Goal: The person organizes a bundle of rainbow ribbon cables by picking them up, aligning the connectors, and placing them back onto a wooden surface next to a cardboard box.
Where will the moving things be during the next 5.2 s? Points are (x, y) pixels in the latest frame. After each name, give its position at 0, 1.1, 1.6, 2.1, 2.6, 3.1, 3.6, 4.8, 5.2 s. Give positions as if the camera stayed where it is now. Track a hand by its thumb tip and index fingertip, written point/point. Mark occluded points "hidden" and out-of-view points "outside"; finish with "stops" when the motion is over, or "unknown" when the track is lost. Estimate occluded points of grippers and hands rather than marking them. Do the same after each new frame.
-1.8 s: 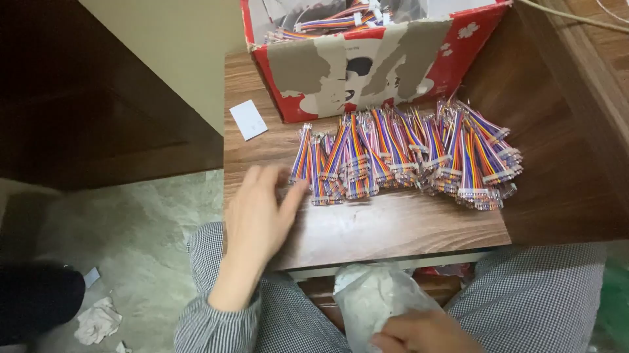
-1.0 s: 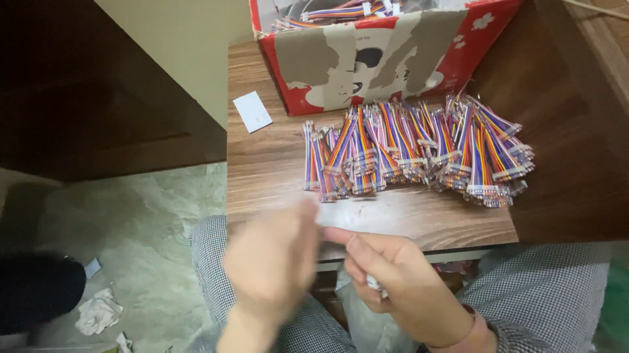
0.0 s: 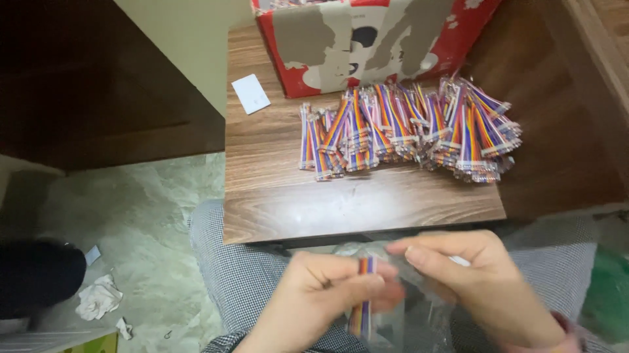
rainbow ribbon cable: (364, 296) (361, 308) (361, 315) (343, 288) (356, 305) (352, 309) (356, 305) (338, 305) (337, 301)
handful of white plastic connectors: (456, 262) (421, 266) (421, 274) (407, 270) (403, 288) (401, 310) (398, 304) (417, 264) (417, 263)
left hand: (378, 284)/(393, 279) (381, 293)/(390, 307) (383, 300)/(392, 312) (355, 273)/(369, 278) (370, 297)/(380, 300) (366, 305)/(377, 308) (369, 302)/(379, 300) (359, 299)/(362, 309) (361, 292)/(362, 304)
right hand: (415, 257)/(393, 259) (382, 267)/(373, 278) (378, 276)/(361, 270) (403, 246)/(367, 234) (386, 259)/(363, 256) (381, 280)/(355, 274) (377, 265)/(359, 268) (392, 287)/(377, 274) (392, 284)/(377, 271)

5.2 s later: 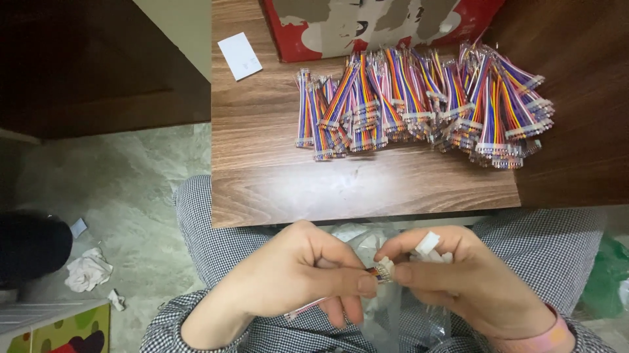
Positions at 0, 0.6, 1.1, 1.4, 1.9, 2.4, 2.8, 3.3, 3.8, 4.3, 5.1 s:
rainbow ribbon cable: (340, 292) (339, 293) (339, 294) (341, 291) (340, 288) (339, 277) (337, 274) (338, 271) (344, 248) (363, 252) (371, 294)
handful of white plastic connectors: (430, 251) (429, 250) (430, 253) (427, 251) (423, 251) (413, 262) (414, 265) (419, 259) hidden hidden (433, 253)
left hand: (369, 285)/(369, 298) (367, 286)/(367, 299) (367, 287)/(365, 301) (368, 290)/(364, 305) (366, 286)/(362, 301) (364, 279)/(361, 296) (363, 276)/(357, 293) (355, 272)/(358, 287) (353, 236)/(357, 212) (374, 250)/(387, 244) (390, 292)/(398, 289)
right hand: (400, 272)/(384, 257) (398, 268)/(382, 258) (398, 273)/(384, 262) (397, 274)/(384, 261) (397, 272)/(382, 259) (386, 276)/(377, 260) (382, 277)/(372, 263) (386, 272)/(377, 254) (382, 271)/(372, 266) (368, 290)/(355, 286) (396, 258)/(380, 253)

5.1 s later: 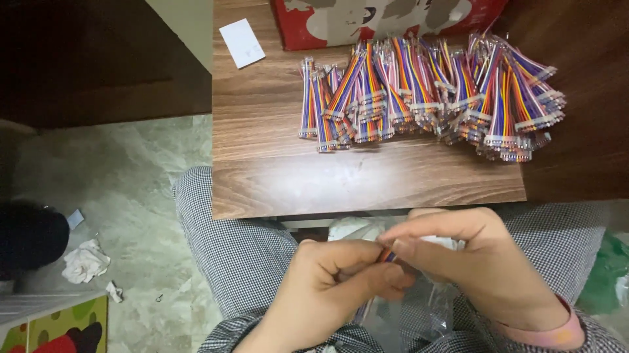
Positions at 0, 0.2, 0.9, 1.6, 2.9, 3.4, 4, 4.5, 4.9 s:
rainbow ribbon cable: (375, 282) (371, 285) (363, 289) (360, 276) (357, 277) (350, 272) (350, 264) (346, 261) (344, 259)
handful of white plastic connectors: (438, 242) (439, 244) (429, 245) (422, 247) (433, 254) (429, 256) (425, 257) (425, 257) (420, 256)
left hand: (395, 279)/(403, 277) (391, 277)/(397, 280) (384, 269)/(391, 279) (383, 274)/(394, 282) (378, 285)/(371, 301) (375, 279)/(364, 297) (372, 273)/(361, 292) (368, 271)/(359, 294) (358, 261)/(349, 282)
right hand: (401, 247)/(384, 242) (393, 251)/(377, 247) (392, 244)/(379, 250) (402, 252)/(386, 232) (405, 269)/(391, 257) (398, 270)/(388, 257) (390, 268)/(379, 252) (390, 266)/(380, 254) (383, 263)/(373, 249)

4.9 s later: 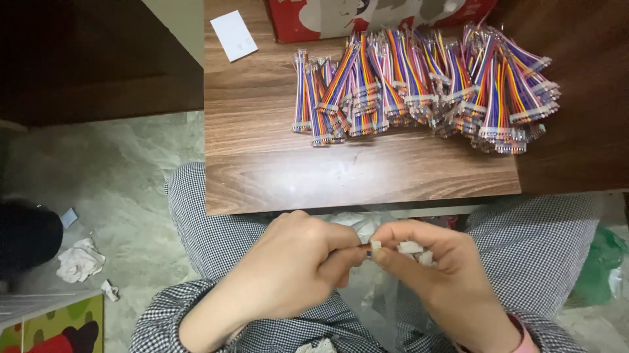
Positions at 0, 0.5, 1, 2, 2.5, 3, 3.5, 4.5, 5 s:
rainbow ribbon cable: (340, 255) (291, 168) (279, 157) (256, 135) stops
rainbow ribbon cable: (338, 77) (338, 77) (338, 77) (380, 160) (350, 204) (373, 280) (368, 259) (361, 272) (353, 278)
handful of white plastic connectors: (416, 252) (428, 222) (424, 248) (410, 244) (419, 252) (453, 239) (430, 251) (427, 251) (436, 266)
left hand: (353, 257)/(345, 279) (302, 162)/(301, 170) (322, 108)/(302, 92) (379, 229)/(378, 221) (351, 198)/(376, 198) (395, 271)/(407, 278) (383, 243)/(396, 250) (375, 269)/(389, 272) (375, 283)/(375, 297)
right hand: (380, 259)/(369, 245) (401, 221)/(392, 212) (395, 210)/(374, 218) (387, 206)/(370, 219) (379, 248)/(363, 243) (403, 233)/(390, 249) (418, 202)/(377, 204) (405, 260)/(378, 231) (408, 262)/(390, 251)

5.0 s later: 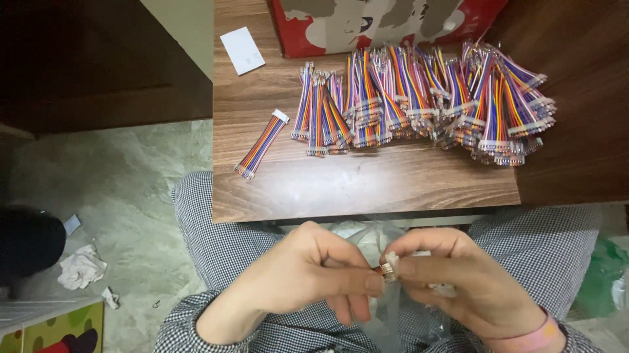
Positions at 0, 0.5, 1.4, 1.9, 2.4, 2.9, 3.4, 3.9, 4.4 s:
rainbow ribbon cable: (354, 280) (355, 278) (350, 274) (350, 270) (350, 264) (348, 256) (350, 251) (351, 256) (349, 260)
handful of white plastic connectors: (432, 271) (433, 271) (427, 259) (427, 256) (428, 255) (421, 252) (426, 250) (427, 253) (422, 257)
left hand: (374, 285)/(374, 299) (375, 280)/(375, 295) (372, 282)/(369, 295) (372, 270)/(368, 288) (371, 269)/(365, 288) (370, 260)/(358, 284) (375, 257)/(372, 268) (374, 256)/(376, 272) (365, 264)/(363, 278)
right hand: (406, 267)/(389, 256) (405, 265)/(387, 253) (401, 268)/(386, 256) (399, 268)/(386, 256) (395, 267)/(386, 255) (390, 259)/(380, 244) (396, 257)/(386, 245) (397, 258)/(386, 246) (387, 266)/(380, 252)

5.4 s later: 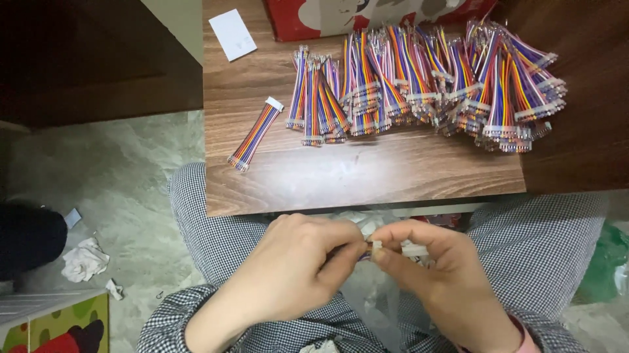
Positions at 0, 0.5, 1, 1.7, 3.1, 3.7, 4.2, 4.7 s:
rainbow ribbon cable: (342, 253) (346, 244) (346, 245) (348, 246) hidden (268, 155) stops
rainbow ribbon cable: (312, 103) (312, 103) (312, 103) (312, 103) (304, 108) (339, 197) (359, 268) (367, 258)
handful of white plastic connectors: (416, 251) (422, 240) (417, 240) (423, 242) (422, 249) (401, 243) (454, 246) (440, 256)
left hand: (352, 254)/(343, 266) (362, 246)/(348, 241) (365, 253)/(369, 234) (370, 260)/(372, 223) (294, 125)/(287, 131) (357, 230)/(377, 216) (374, 247)/(391, 245) (380, 246)/(394, 254)
right hand: (379, 261)/(369, 241) (390, 247)/(380, 235) (388, 245)/(376, 235) (391, 246)/(380, 236) (401, 207)/(372, 206) (366, 244)/(356, 254) (416, 232)/(385, 229) (426, 195)/(383, 203)

